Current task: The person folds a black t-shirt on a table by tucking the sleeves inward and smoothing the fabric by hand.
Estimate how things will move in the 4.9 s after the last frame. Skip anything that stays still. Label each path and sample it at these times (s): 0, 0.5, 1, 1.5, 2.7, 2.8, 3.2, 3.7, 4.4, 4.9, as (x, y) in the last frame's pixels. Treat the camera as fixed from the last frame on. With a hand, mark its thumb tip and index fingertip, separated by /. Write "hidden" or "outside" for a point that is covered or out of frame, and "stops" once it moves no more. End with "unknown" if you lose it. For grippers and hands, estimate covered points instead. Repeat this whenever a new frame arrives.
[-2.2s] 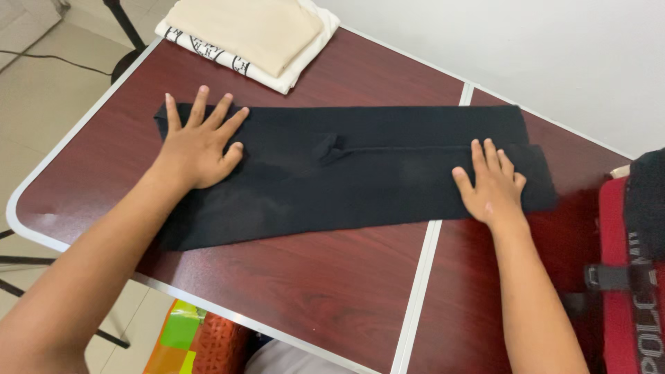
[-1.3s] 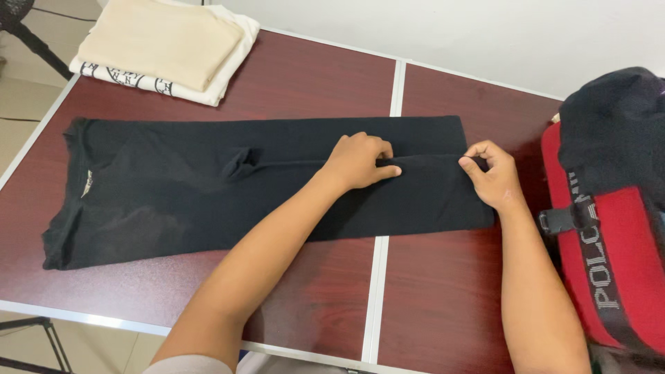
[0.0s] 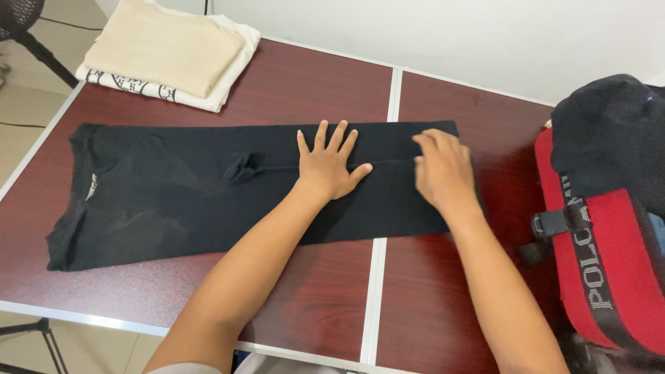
black t-shirt: (266, 190) (266, 190) (266, 190) (266, 190) (266, 190) (266, 190) (266, 190) (266, 195) (282, 190) (289, 188)
left hand: (369, 167)/(353, 132) (366, 163)/(355, 128) (366, 163)/(354, 129) (366, 164)/(354, 130) (341, 214)/(350, 190) (309, 229)/(319, 196) (185, 235)/(160, 193) (90, 251)/(87, 231) (158, 180)/(142, 142) (85, 116)/(74, 128)
right hand: (418, 159)/(418, 139) (411, 147)/(424, 116) (410, 147)/(427, 120) (415, 141)/(444, 117) (411, 208)/(422, 170) (413, 207)/(423, 170) (417, 211)/(430, 174) (419, 214)/(433, 177) (421, 216)/(435, 180) (422, 219)/(436, 182)

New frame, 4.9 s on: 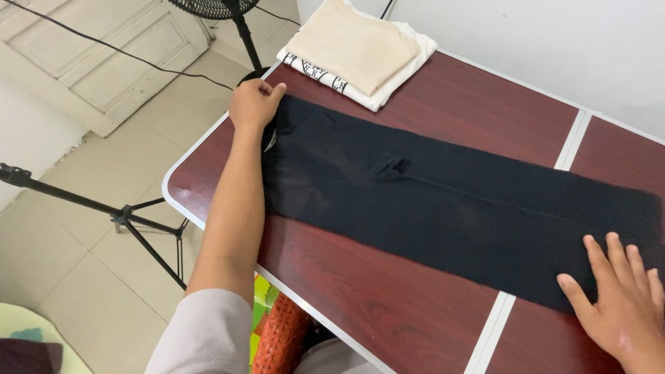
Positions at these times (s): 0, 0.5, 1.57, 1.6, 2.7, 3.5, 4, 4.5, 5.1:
black t-shirt: (422, 195) (424, 197) (413, 193) (412, 192) (438, 183) (436, 182) (436, 181) (428, 180) (405, 180)
left hand: (284, 89)/(273, 96) (284, 85)/(277, 97) (284, 133)/(273, 133) (282, 134)/(272, 134) (330, 148)/(325, 138) (334, 126)/(334, 122) (333, 123)/(333, 125) (321, 144)/(313, 139) (294, 151)/(275, 156)
right hand: (561, 278)/(594, 242) (562, 277)/(594, 243) (514, 238)/(548, 210) (508, 231)/(542, 205) (399, 167)/(410, 161) (416, 151)/(429, 129) (415, 154)/(426, 133) (400, 160)/(406, 139) (291, 252)/(300, 250)

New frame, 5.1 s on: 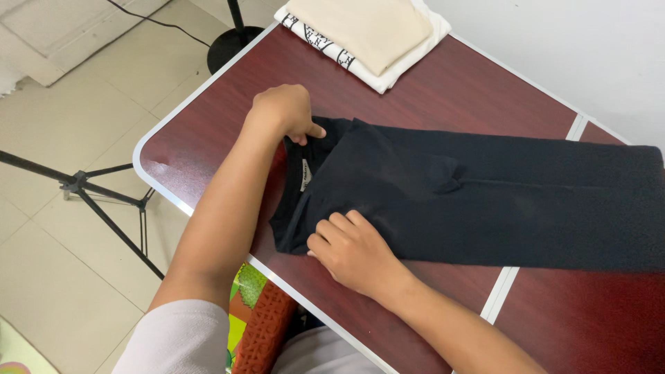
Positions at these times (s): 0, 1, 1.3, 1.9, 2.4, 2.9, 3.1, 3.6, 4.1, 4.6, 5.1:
black t-shirt: (473, 197) (479, 193) (479, 193) (479, 193) (476, 192) (454, 191) (449, 194) (432, 185) (417, 180) (416, 179) (414, 175)
left hand: (317, 136)/(296, 139) (385, 206)/(379, 149) (370, 196)/(364, 141) (318, 159)/(336, 109) (404, 139)/(411, 125) (570, 210)/(554, 202) (573, 204)/(558, 201) (564, 205)/(569, 193) (561, 213)/(561, 173) (561, 214)/(555, 169) (571, 214)/(555, 166)
right hand: (314, 253)/(326, 253) (403, 201)/(424, 155) (464, 192)/(480, 155) (562, 225)/(584, 196) (631, 231)/(638, 217) (650, 224)/(658, 224) (656, 223)/outside (643, 222)/outside (592, 222)/(629, 201) (627, 234)/outside (628, 243)/(636, 246)

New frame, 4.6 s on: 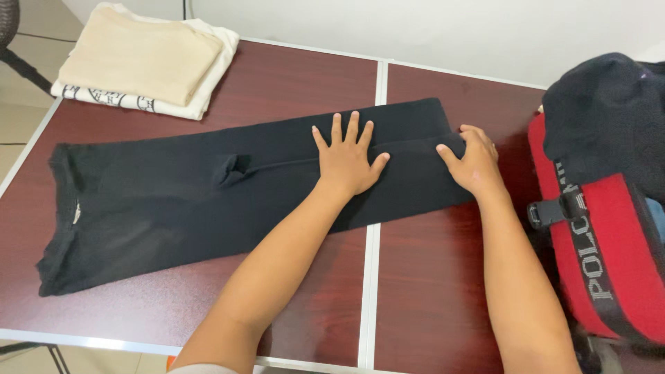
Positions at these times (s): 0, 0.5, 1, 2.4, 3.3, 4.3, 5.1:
black t-shirt: (266, 185) (262, 182) (266, 182) (240, 182) (307, 238) (356, 163) (360, 154)
left hand: (386, 157)/(367, 123) (390, 154)/(366, 120) (391, 153)/(366, 120) (256, 183)/(247, 199) (294, 251)/(269, 191) (317, 118)/(311, 118) (320, 166)/(307, 156)
right hand: (442, 147)/(463, 129) (444, 154)/(454, 152) (459, 145)/(450, 145) (316, 151)/(308, 128) (367, 248)/(361, 206) (401, 180)/(407, 153) (416, 151)/(417, 146)

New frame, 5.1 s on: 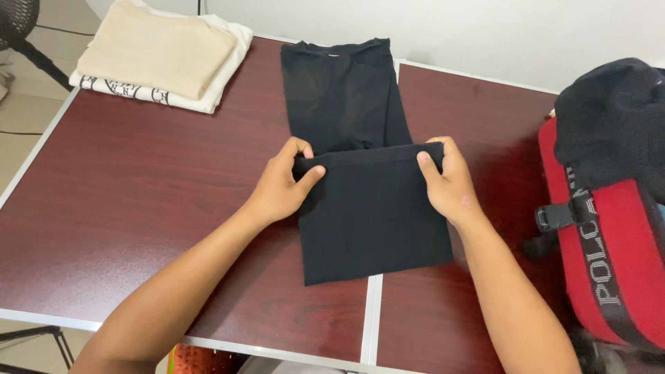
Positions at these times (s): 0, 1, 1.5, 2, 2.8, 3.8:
left hand: (321, 168)/(308, 158) (373, 225)/(350, 168) (358, 226)/(340, 169) (347, 224)/(329, 169) (336, 272)/(335, 211) (331, 175)/(320, 134)
right hand: (419, 155)/(422, 150) (345, 213)/(356, 168) (383, 199)/(404, 159) (399, 195)/(421, 161) (373, 242)/(390, 189) (389, 181)/(411, 143)

